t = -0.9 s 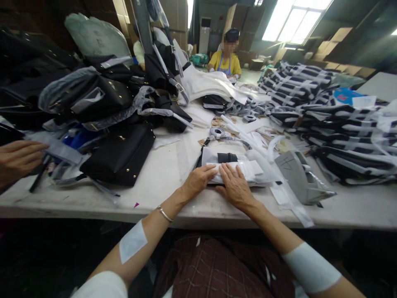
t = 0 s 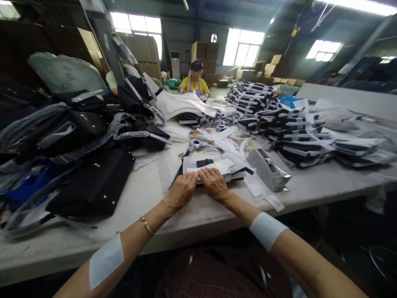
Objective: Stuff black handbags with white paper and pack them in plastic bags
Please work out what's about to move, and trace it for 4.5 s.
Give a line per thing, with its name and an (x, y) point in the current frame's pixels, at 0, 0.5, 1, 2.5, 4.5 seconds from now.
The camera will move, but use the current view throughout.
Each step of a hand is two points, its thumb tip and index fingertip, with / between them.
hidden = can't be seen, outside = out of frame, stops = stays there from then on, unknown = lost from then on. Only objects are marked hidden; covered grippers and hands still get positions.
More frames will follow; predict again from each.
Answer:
black handbag wrapped in white paper: (211, 168) (207, 166) (201, 158) (195, 155) (204, 155)
clear plastic wrapping strip: (253, 184) (253, 184) (249, 179) (260, 187) (200, 205)
left hand: (192, 183)/(198, 174) (188, 179)/(194, 172) (177, 174)/(178, 166) (180, 174)/(175, 167) (177, 174)/(178, 166)
right hand: (202, 180)/(198, 172) (201, 186)/(196, 174) (262, 187)/(260, 184) (273, 197)/(280, 198) (206, 170)/(204, 167)

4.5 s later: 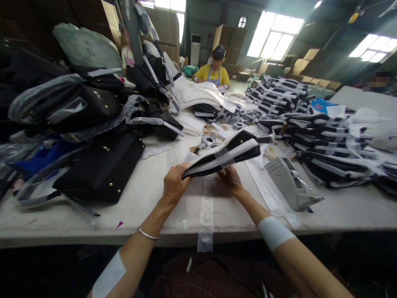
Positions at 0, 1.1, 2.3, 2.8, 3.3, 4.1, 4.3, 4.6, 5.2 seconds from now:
black handbag wrapped in white paper: (222, 156) (217, 178) (224, 181) (225, 181) (224, 183) (224, 182) stops
clear plastic wrapping strip: (207, 207) (207, 211) (208, 209) (209, 214) (210, 212) (212, 198) (212, 203) (211, 212) (211, 179)
left hand: (188, 172)/(192, 163) (199, 194)/(205, 186) (201, 193)/(206, 184) (204, 193)/(215, 180) (207, 197)/(214, 197) (207, 194)/(215, 195) (212, 194)/(213, 197) (212, 197)/(213, 198) (213, 199)/(209, 197)
right hand: (219, 171)/(216, 167) (208, 150)/(215, 151) (213, 190)/(207, 186) (212, 195)/(208, 192) (220, 227)/(213, 219) (220, 203)/(210, 200) (219, 210)/(210, 210) (221, 223)/(209, 225) (213, 183)/(214, 189)

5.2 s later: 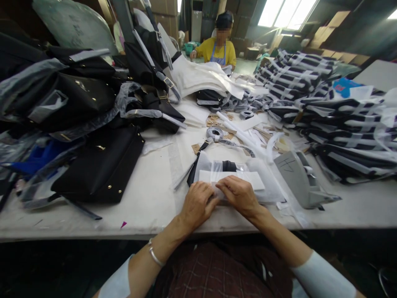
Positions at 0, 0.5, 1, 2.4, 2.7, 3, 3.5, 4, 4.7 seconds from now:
piece of clear tape: hidden hidden hidden (342, 187) (303, 189) (255, 193) (216, 180) (215, 171) hidden
left hand: (217, 199)/(213, 198) (208, 183)/(211, 177) (215, 183)/(218, 182) (217, 194)/(224, 185) (218, 194)/(223, 186) (218, 196)/(222, 186) (216, 196)/(222, 185) stops
right hand: (218, 184)/(219, 189) (217, 178)/(220, 183) (219, 177)/(222, 180) (348, 188)/(345, 191) unknown

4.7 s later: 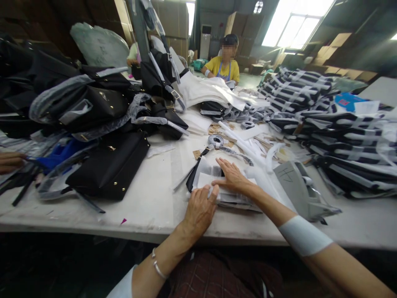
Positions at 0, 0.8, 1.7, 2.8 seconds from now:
black handbag wrapped in white paper: (226, 182) (228, 184) (225, 187) (225, 165)
left hand: (213, 200)/(219, 187) (214, 199)/(215, 187) (221, 146)/(223, 139) (231, 122)/(232, 117)
right hand: (214, 182)/(217, 160) (233, 206)/(238, 182) (246, 217)/(234, 216) (238, 176)/(228, 179)

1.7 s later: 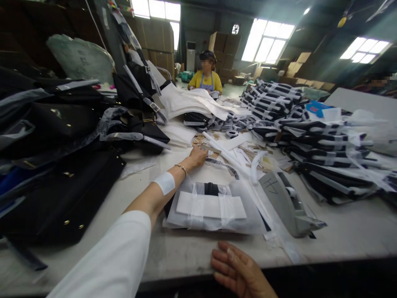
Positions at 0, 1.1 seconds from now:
black handbag wrapped in white paper: (211, 205) (205, 185)
left hand: (205, 160)/(207, 152) (208, 137)/(209, 132)
right hand: (231, 249)/(220, 245) (221, 196)/(211, 199)

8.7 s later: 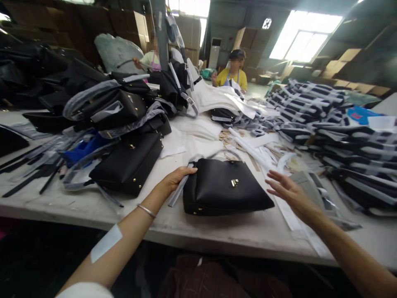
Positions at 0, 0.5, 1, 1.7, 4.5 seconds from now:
black handbag with gold clasp: (225, 187) (230, 195) (228, 190) (230, 189) (223, 189)
left hand: (197, 171)/(196, 170) (220, 218)/(224, 185) (208, 201)/(219, 193) (222, 214)/(235, 201) (229, 209)/(229, 202)
right hand: (269, 181)/(267, 173) (245, 208)/(241, 186) (238, 204)/(227, 193) (249, 210)/(237, 198) (225, 123)/(224, 124)

